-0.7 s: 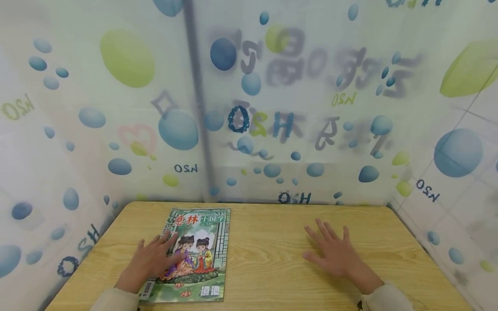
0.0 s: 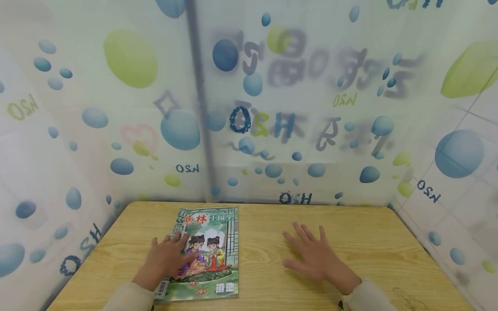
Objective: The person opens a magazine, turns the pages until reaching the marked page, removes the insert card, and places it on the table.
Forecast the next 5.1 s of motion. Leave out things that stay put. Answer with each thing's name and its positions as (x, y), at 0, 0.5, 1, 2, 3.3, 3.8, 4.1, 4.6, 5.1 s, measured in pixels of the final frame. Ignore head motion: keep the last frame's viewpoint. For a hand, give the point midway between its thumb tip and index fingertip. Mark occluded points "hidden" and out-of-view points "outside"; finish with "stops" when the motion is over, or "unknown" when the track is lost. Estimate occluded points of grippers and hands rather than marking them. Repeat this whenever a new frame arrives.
illustrated magazine with green cover: (203, 251) (217, 252) (228, 252) (249, 255) (262, 255) stops
left hand: (189, 245) (202, 244) (214, 244) (233, 250) (240, 266) (241, 265) (241, 266) (242, 269) (256, 277)
right hand: (280, 246) (269, 251) (256, 259) (269, 275) (283, 276) unknown

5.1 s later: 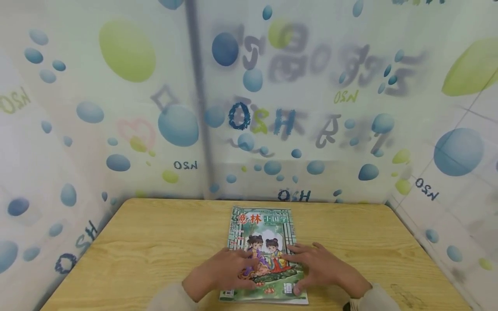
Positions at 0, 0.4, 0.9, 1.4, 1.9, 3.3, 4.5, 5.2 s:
illustrated magazine with green cover: (262, 253) (263, 253) (263, 253) (262, 254) (262, 254) (249, 250) (240, 252) (240, 251)
left hand: (255, 275) (260, 285) (260, 274) (256, 263) (244, 261) (231, 257) (230, 259) (235, 265)
right hand: (283, 272) (283, 269) (284, 260) (292, 232) (285, 262) (285, 276) (285, 276) (282, 273)

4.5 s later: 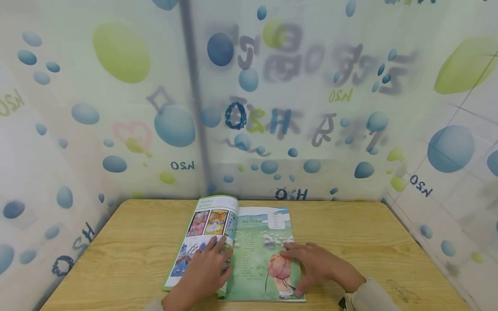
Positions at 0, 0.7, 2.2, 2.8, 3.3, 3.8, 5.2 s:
left hand: (228, 258) (233, 264) (239, 260) (243, 264) (239, 270) (237, 271) (228, 269)
right hand: (282, 274) (280, 271) (277, 241) (280, 233) (281, 274) (281, 277) unknown

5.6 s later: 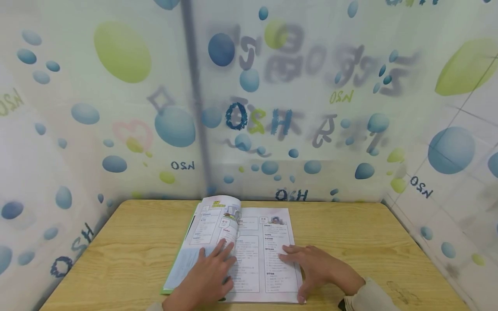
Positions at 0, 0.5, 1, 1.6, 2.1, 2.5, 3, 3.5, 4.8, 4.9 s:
left hand: (228, 271) (231, 269) (239, 276) (236, 274) (249, 271) (251, 274) (251, 276) (238, 270) (230, 269) (231, 269)
right hand: (282, 279) (281, 276) (277, 273) (276, 266) (280, 249) (281, 239) (286, 236) (280, 267) (281, 277) (281, 277)

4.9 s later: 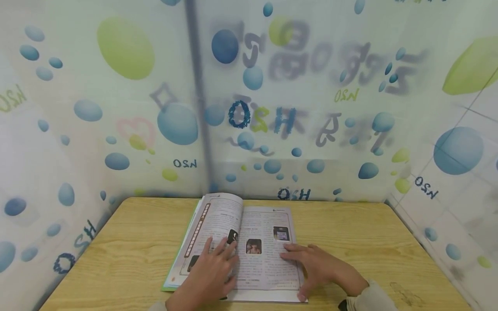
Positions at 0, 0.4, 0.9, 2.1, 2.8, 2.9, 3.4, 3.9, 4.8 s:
left hand: (232, 268) (232, 267) (233, 267) (243, 279) (254, 269) (254, 269) (248, 264) (244, 263) (239, 270)
right hand: (283, 277) (283, 277) (282, 274) (276, 256) (282, 236) (284, 234) (282, 248) (285, 275) (285, 276)

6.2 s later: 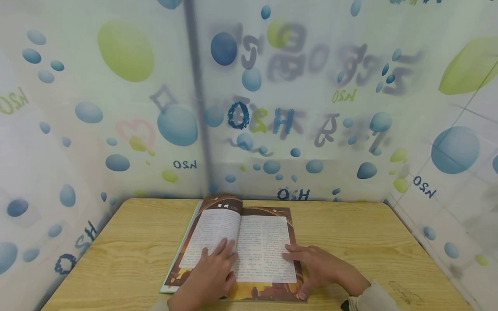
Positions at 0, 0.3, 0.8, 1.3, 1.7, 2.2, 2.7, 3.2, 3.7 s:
left hand: (230, 264) (229, 265) (236, 266) (247, 275) (246, 274) (256, 271) (254, 272) (250, 269) (241, 271)
right hand: (284, 275) (284, 275) (283, 274) (280, 269) (280, 267) (280, 253) (283, 236) (286, 244) (284, 272)

